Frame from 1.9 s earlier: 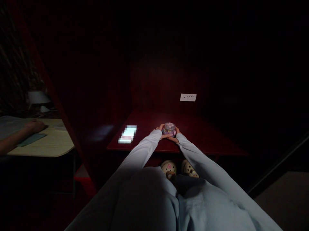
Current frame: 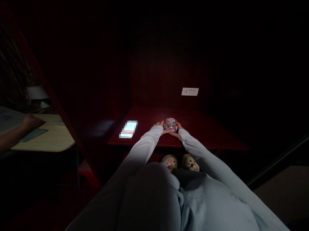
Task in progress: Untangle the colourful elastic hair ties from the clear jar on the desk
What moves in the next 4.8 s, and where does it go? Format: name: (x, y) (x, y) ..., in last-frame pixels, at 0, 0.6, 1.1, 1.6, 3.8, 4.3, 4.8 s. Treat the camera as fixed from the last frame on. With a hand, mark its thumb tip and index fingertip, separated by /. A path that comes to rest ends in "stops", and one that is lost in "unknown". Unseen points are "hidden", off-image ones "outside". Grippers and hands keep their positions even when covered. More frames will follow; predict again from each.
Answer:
clear plastic jar: (170, 126) (171, 126) (173, 126) (174, 124) (178, 118) (175, 118) (170, 118)
round jar lid with pink label: (170, 121) (171, 121) (170, 122) (168, 120) (160, 118) (159, 120) (156, 122)
bunch of colourful elastic hair ties: (170, 128) (171, 127) (174, 127) (174, 125) (178, 118) (174, 118) (169, 118)
left hand: (172, 131)/(165, 124) (171, 131)/(165, 122) (173, 127)/(171, 114) (172, 123)/(170, 114) (164, 119)/(157, 115) (162, 120)/(156, 118) (157, 123)/(152, 119)
right hand: (169, 133)/(174, 121) (170, 132)/(174, 120) (168, 132)/(173, 119) (171, 125)/(177, 116) (180, 114)/(179, 113) unknown

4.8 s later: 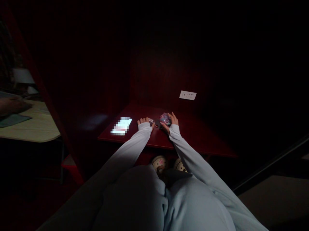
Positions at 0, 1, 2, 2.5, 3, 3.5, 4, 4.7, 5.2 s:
clear plastic jar: (166, 119) (169, 120) (168, 121) (170, 120) (172, 120) stops
bunch of colourful elastic hair ties: (165, 119) (167, 120) (167, 122) (167, 122) (164, 125) stops
left hand: (152, 123)/(147, 118) (151, 124)/(147, 119) (157, 126)/(157, 120) (158, 127)/(160, 122) (158, 127)/(160, 119) (159, 128)/(161, 118) (159, 128)/(161, 121) (159, 128)/(162, 124) (159, 128)/(161, 121)
right hand: (161, 123)/(166, 115) (165, 119)/(169, 114) (166, 119)/(169, 113) (168, 119)/(171, 113) stops

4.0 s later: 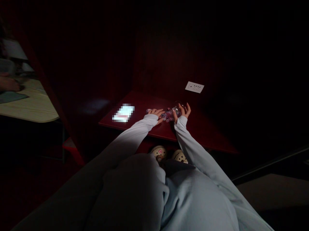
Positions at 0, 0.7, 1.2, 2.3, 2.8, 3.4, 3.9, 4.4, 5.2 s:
clear plastic jar: (177, 111) (176, 112) (177, 112) (172, 110) (167, 109) (167, 108) (169, 108) (178, 110) hidden
left hand: (162, 119)/(165, 112) (162, 119)/(166, 114) (162, 118)/(164, 111) (162, 120)/(164, 105) (167, 118)/(166, 102) (164, 105)/(158, 104) (164, 105)/(161, 105) (168, 108)/(171, 104) (153, 115)/(154, 110)
right hand: (173, 109)/(177, 103) (174, 110)/(178, 104) (174, 110)/(178, 104) (165, 114)/(174, 105) (162, 116)/(169, 105) (166, 115)/(173, 102) (165, 116)/(172, 103) (170, 113)/(188, 103) unknown

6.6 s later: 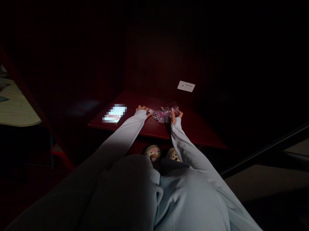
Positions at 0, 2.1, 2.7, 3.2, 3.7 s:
clear plastic jar: (174, 110) (160, 114) (164, 114) (168, 113) (164, 113)
round jar lid with pink label: (150, 112) hidden (159, 112) (163, 111) (158, 111)
right hand: (172, 108)/(176, 110) (153, 121)/(165, 104) (159, 115)/(167, 107) (173, 109)/(165, 113) (167, 110)/(163, 111)

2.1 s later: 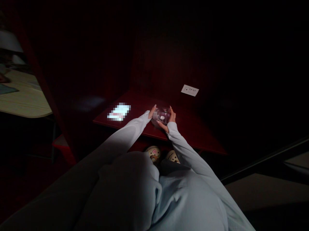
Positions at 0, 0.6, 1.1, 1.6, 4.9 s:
clear plastic jar: (163, 116) (167, 115) (171, 115) (167, 115) (136, 99)
round jar lid with pink label: hidden (162, 113) (166, 113) (161, 113) (137, 95)
right hand: (156, 122)/(168, 106) (161, 117)/(170, 109) (176, 112)/(167, 115) (170, 112)/(166, 113) unknown

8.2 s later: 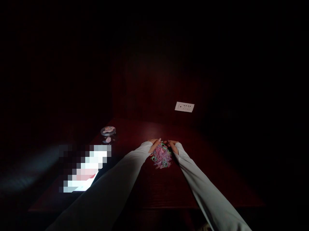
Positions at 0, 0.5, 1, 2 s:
right hand: (166, 138)/(163, 144) (163, 152)/(160, 144) (163, 153)/(161, 146) (163, 149)/(162, 140)

